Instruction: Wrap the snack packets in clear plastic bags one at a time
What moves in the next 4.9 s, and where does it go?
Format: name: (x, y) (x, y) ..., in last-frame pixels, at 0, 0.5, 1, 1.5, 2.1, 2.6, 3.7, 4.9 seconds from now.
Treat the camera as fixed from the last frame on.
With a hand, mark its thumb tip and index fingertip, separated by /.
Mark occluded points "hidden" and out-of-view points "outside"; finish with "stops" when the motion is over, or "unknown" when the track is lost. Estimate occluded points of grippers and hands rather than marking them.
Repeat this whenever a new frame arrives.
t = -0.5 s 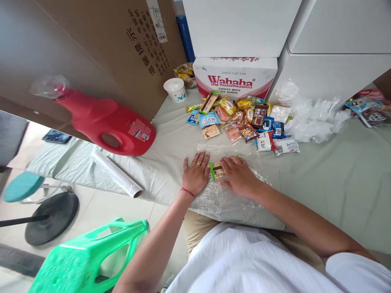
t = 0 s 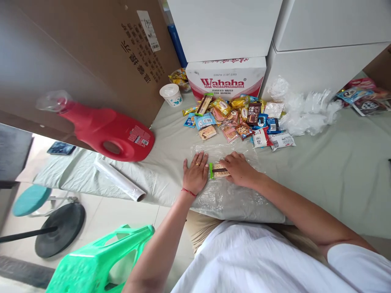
green-edged snack bar packet: (224, 169) (229, 169) (229, 169) (229, 169) (230, 167) (233, 166) (228, 166) (230, 162)
clear plastic wrap sheet: (225, 181) (225, 181) (228, 176) (220, 162) (226, 162) (238, 164) (237, 166) (239, 163)
left hand: (207, 164)/(208, 154) (194, 170)/(194, 158) (200, 203)/(204, 205) (187, 156)/(187, 155) (223, 167)/(230, 161) (222, 169)/(230, 165) (215, 160)/(206, 155) (223, 164)/(225, 164)
right hand: (228, 176)/(221, 165) (241, 181)/(234, 169) (258, 192)/(254, 195) (248, 154)/(248, 156) (226, 148)/(225, 144) (232, 147)/(229, 148) (230, 181)/(221, 182) (232, 182)/(222, 180)

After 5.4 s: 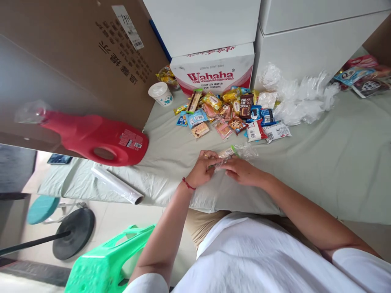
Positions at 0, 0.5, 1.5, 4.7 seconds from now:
green-edged snack bar packet: (224, 156) (227, 156) (230, 163) hidden
green-edged snack bar packet: (224, 154) (227, 154) (230, 160) hidden
clear plastic wrap sheet: (232, 154) (230, 154) (230, 163) hidden
white paper cup: (161, 94) (161, 94) (161, 94) (213, 146)
crumpled plastic wad: (158, 90) (158, 90) (158, 90) (213, 146)
left hand: (214, 168)/(227, 161) (222, 160)/(218, 151) (229, 166)/(224, 162) (204, 162)/(213, 157)
right hand: (227, 172)/(217, 170) (240, 147)/(237, 142) (238, 166)/(234, 169) (245, 146)/(234, 138)

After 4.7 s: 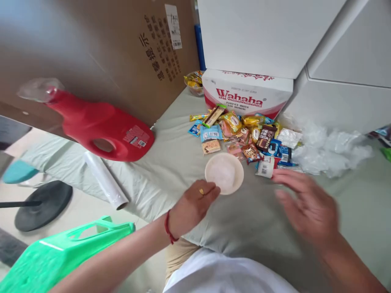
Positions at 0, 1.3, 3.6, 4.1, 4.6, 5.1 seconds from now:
white paper cup: (224, 174) (237, 193) (388, 160) stops
clear plastic bowl: (195, 85) (195, 85) (200, 127) (229, 135) (261, 144) outside
bunch of yellow and red snack packets: (194, 80) (194, 80) (198, 117) (230, 131) (251, 140) (251, 140)
crumpled plastic wad: (223, 173) (326, 147) (285, 156) stops
left hand: (211, 195)/(223, 192) (226, 217)/(238, 218) (184, 137)/(181, 133) unknown
right hand: (264, 195)/(255, 183) (311, 150)/(340, 136) (311, 218)/(306, 212) (311, 218)/(303, 210) (326, 227)/(321, 214) outside

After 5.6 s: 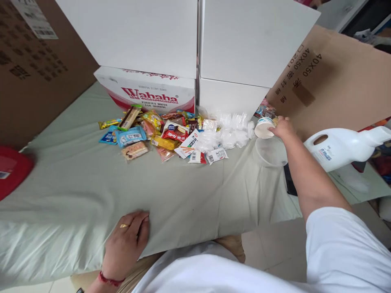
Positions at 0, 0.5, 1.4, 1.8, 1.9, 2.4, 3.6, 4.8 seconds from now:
white paper cup: (265, 128) (269, 127) (276, 125) (273, 117) (271, 115) (264, 118) stops
clear plastic bowl: (272, 150) (272, 150) (276, 127) (271, 118) (270, 117) (266, 120) stops
clear plastic bag: hidden hidden hidden hidden (236, 137) (231, 135) (204, 155) (182, 167)
left hand: (146, 220)/(149, 216) (145, 222)/(148, 217) (146, 221)/(147, 217) (143, 222)/(146, 220) (143, 222)/(146, 220) (142, 224)/(146, 222) (181, 176)/(180, 166) (154, 169)/(161, 173)

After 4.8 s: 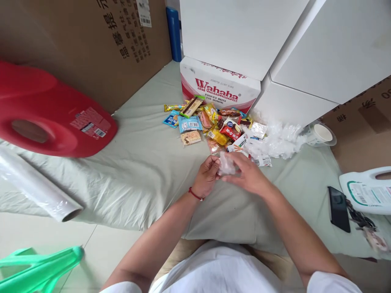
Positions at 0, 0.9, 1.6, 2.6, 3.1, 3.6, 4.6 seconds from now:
clear plastic bag: (227, 164) (221, 173) (224, 170) (223, 174) (222, 171) (227, 171) (229, 166)
left hand: (223, 161)/(219, 165) (225, 164)/(221, 168) (231, 170)/(226, 171) (225, 166)/(220, 167) (219, 162)/(214, 165) (222, 165)/(217, 167) (226, 165)/(219, 167)
right hand: (228, 170)/(228, 153) (236, 177)/(230, 173) (230, 175)/(230, 174) (233, 178)/(231, 170) (261, 178)/(259, 175) (250, 182)/(242, 181) (241, 178)/(238, 180)

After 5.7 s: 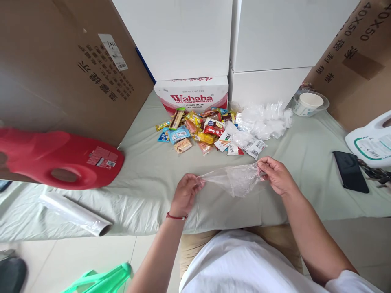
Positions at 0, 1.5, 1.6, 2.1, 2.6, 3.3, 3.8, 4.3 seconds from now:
clear plastic bag: (235, 178) (233, 182) (229, 185) (234, 199) (237, 203) (207, 193) (213, 194) (217, 197)
left hand: (197, 181)/(193, 180) (214, 196)/(216, 197) (218, 200)/(220, 200) (220, 191)/(232, 174) (229, 184)/(226, 186) (178, 199)/(175, 196) (190, 180)/(192, 184) (184, 174)/(189, 183)
right hand: (257, 162)/(258, 166) (256, 164)/(249, 151) (250, 177)/(235, 167) (241, 201)/(233, 205) (263, 197)/(256, 195) (229, 183)/(231, 187) (231, 182)/(233, 183) (229, 186)/(227, 173)

